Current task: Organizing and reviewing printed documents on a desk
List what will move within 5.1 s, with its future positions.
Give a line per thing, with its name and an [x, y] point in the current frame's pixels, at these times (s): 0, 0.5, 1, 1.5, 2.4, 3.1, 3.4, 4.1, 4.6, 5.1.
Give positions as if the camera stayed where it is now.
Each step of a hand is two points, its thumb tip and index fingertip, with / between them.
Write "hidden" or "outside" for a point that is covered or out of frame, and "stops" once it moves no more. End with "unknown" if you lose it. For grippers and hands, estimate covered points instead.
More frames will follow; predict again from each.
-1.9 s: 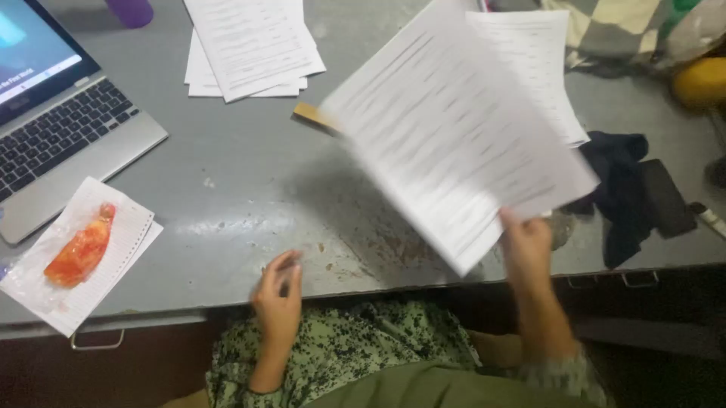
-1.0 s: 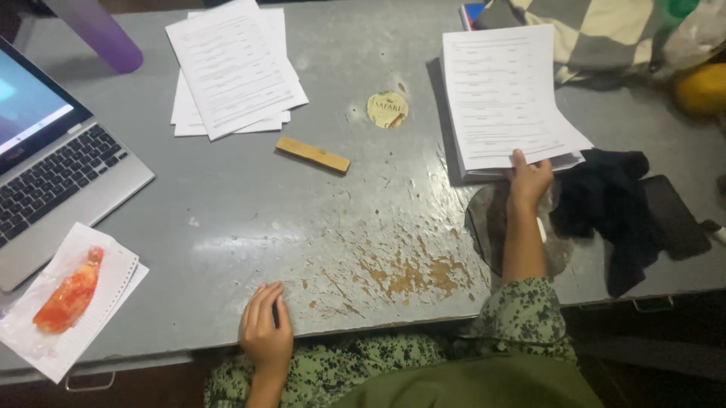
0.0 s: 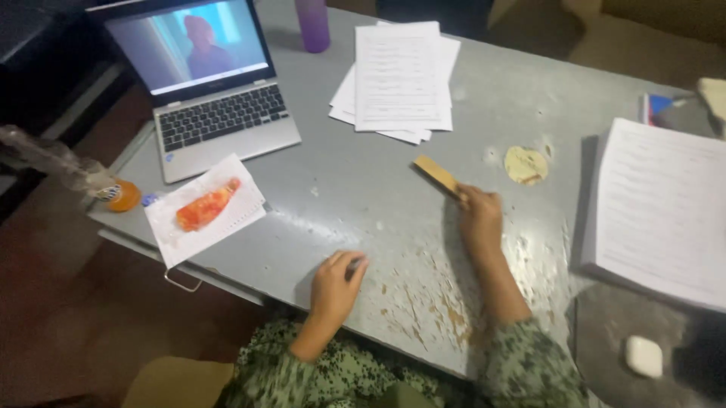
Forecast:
wooden block: [442, 179] [553, 169] stops
large creased printed sheets: [399, 77] [408, 67] [410, 66] [405, 66] [423, 96] [386, 254] [410, 276] [432, 272] [462, 269] [508, 255]
left hand: [365, 265]/[365, 259] [387, 135]/[374, 100] [375, 118]/[371, 111] [372, 116]/[369, 116] [359, 153]/[357, 157] [332, 306]/[326, 289] [329, 301]/[331, 296] [369, 308]/[336, 267] [359, 271]/[325, 234] [417, 312]/[410, 253]
right hand: [458, 201]/[456, 186] [511, 185]/[511, 178] [500, 194]/[499, 175] [494, 187]/[495, 173] [529, 168]/[528, 161] [453, 309]/[439, 257] [440, 392]/[438, 312] [427, 372]/[449, 316] [639, 321]/[656, 303] outside

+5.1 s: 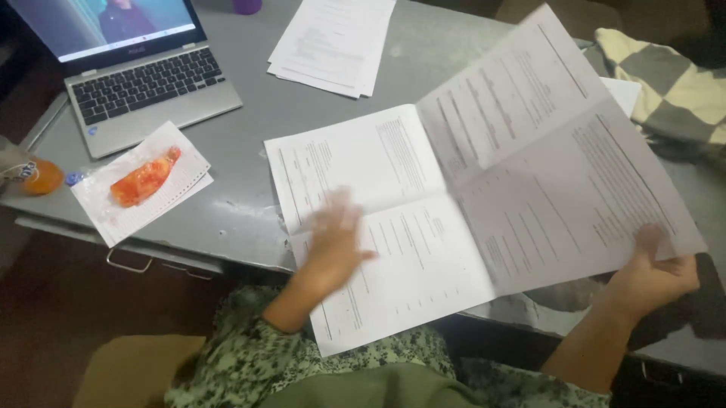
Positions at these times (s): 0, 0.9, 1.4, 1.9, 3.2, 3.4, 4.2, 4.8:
large creased printed sheets: [451, 195] [380, 184] [381, 168] [382, 191] [373, 190] [361, 183] [349, 182] [353, 178]
left hand: [376, 255]/[364, 203] [421, 226]/[422, 189] [362, 242]/[361, 212] [357, 288]/[354, 252] [394, 305]/[386, 274] [380, 302]/[368, 263] [372, 301]/[358, 262] [371, 291]/[357, 270]
right hand: [652, 222]/[669, 213] [378, 290]/[355, 286] [390, 264]/[366, 257] [406, 305]/[377, 275] [386, 262]/[367, 254] [391, 249]/[371, 240] [401, 98]/[398, 112] [372, 227]/[360, 225]

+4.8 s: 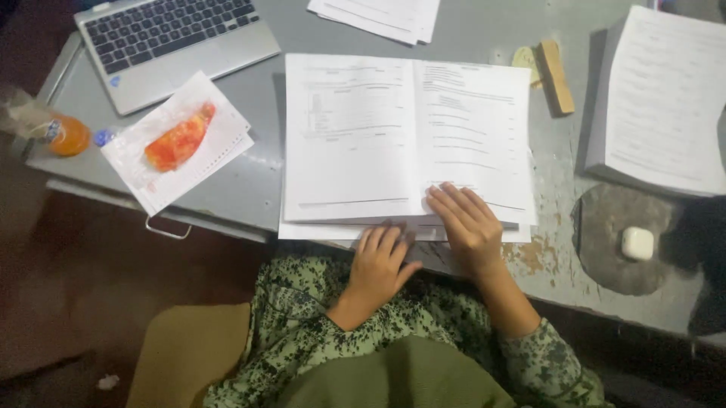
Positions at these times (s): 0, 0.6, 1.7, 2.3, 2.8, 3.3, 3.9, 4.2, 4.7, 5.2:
large creased printed sheets: [413, 143] [414, 152] [422, 154] [418, 156] [417, 156] [423, 155] [419, 155] [420, 155] [421, 175] [428, 191]
left hand: [425, 266]/[407, 243] [412, 271]/[407, 242] [415, 267]/[415, 244] [412, 265]/[414, 245] [415, 265]/[414, 245] [415, 265]/[414, 244] [411, 265]/[411, 245] [411, 266]/[403, 249] [389, 266]/[393, 267] [370, 242]/[369, 241]
right hand: [438, 202]/[425, 199] [423, 234]/[415, 226] [427, 240]/[422, 235] [430, 239]/[424, 237] [429, 239]/[423, 236] [429, 239]/[422, 235] [427, 239]/[421, 236] [417, 245]/[420, 237] [412, 265]/[408, 262] [375, 267]/[373, 257]

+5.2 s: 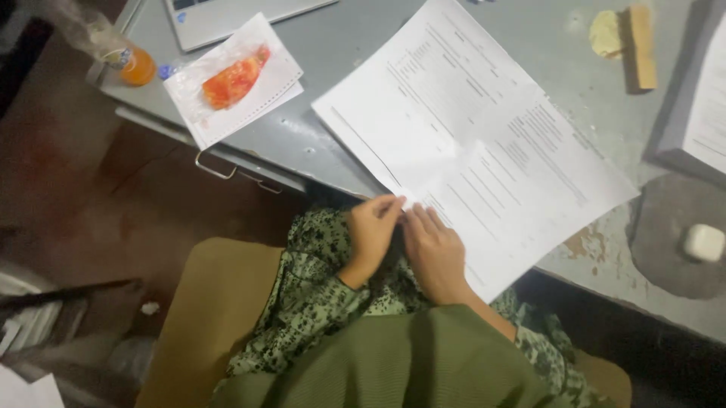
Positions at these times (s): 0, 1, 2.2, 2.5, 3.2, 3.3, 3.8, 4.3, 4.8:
large creased printed sheets: [471, 153] [477, 162] [477, 133] [477, 131] [474, 133] [473, 133] [469, 139] [459, 111] [467, 106]
left hand: [404, 199]/[403, 199] [394, 139]/[386, 133] [398, 104]/[390, 102] [399, 102]/[390, 98] [397, 111]/[388, 101] [394, 114]/[384, 103] [388, 113]/[378, 104] [383, 77]/[375, 65] [398, 58]/[403, 40]
right hand: [406, 223]/[405, 214] [437, 217]/[421, 150] [395, 176]/[409, 116] [397, 174]/[409, 114] [405, 178]/[434, 129] [429, 183]/[464, 136] [504, 175]/[534, 150] [491, 146]/[517, 128] [487, 165]/[521, 136]

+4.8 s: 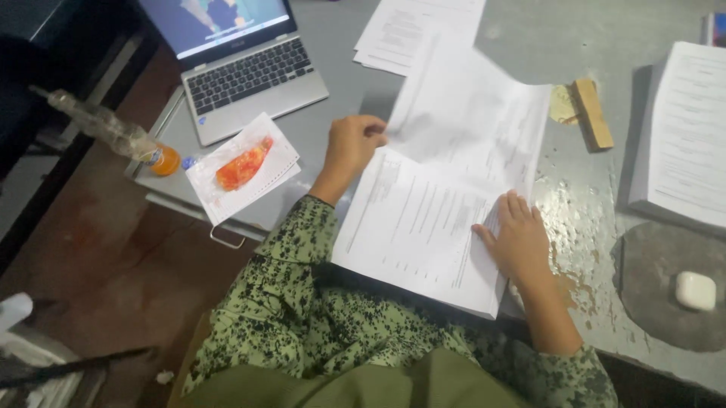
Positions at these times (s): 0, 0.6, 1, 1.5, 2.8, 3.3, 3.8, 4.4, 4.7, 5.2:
large creased printed sheets: [448, 176] [436, 167] [434, 165] [436, 165] [428, 161] [434, 161] stops
left hand: [384, 140]/[386, 126] [363, 141]/[357, 131] [366, 142]/[359, 131] [359, 202]/[374, 153] [470, 186]/[491, 172] [469, 182]/[491, 167] [476, 178]/[494, 162] [479, 182]/[500, 179] [479, 188]/[500, 178] [483, 207]/[501, 181]
right hand: [473, 227]/[502, 198] [462, 208]/[480, 173] [462, 206]/[479, 173] [468, 209]/[486, 175] [451, 307]/[447, 288] [437, 271]/[441, 281] [433, 269]/[441, 269] [421, 252]/[435, 240] [419, 246]/[436, 227] [416, 266]/[446, 255]

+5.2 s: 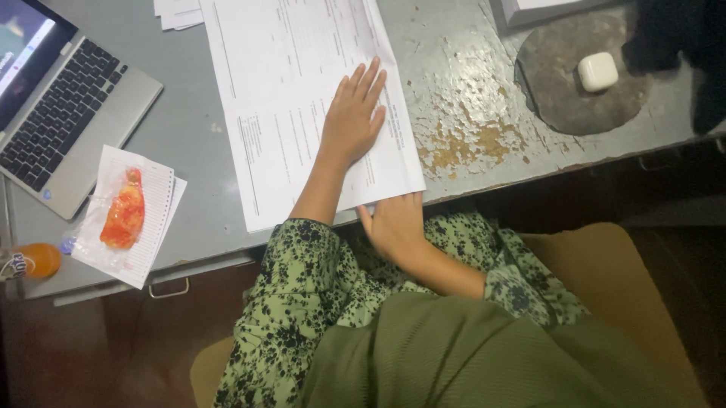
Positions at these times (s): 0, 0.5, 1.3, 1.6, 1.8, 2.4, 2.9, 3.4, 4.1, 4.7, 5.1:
left hand: [383, 106]/[385, 70] [391, 110]/[380, 69] [391, 110]/[377, 69] [391, 112]/[378, 73] [386, 122]/[378, 81] [371, 120]/[376, 88] [327, 99]/[326, 82] [243, 103]/[228, 112] [233, 113]/[225, 114] stops
right hand: [356, 202]/[377, 175] [389, 236]/[402, 243] [390, 102]/[378, 76] [391, 105]/[379, 78] [385, 109]/[376, 88] [383, 114]/[375, 95] [392, 111]/[377, 80] stops

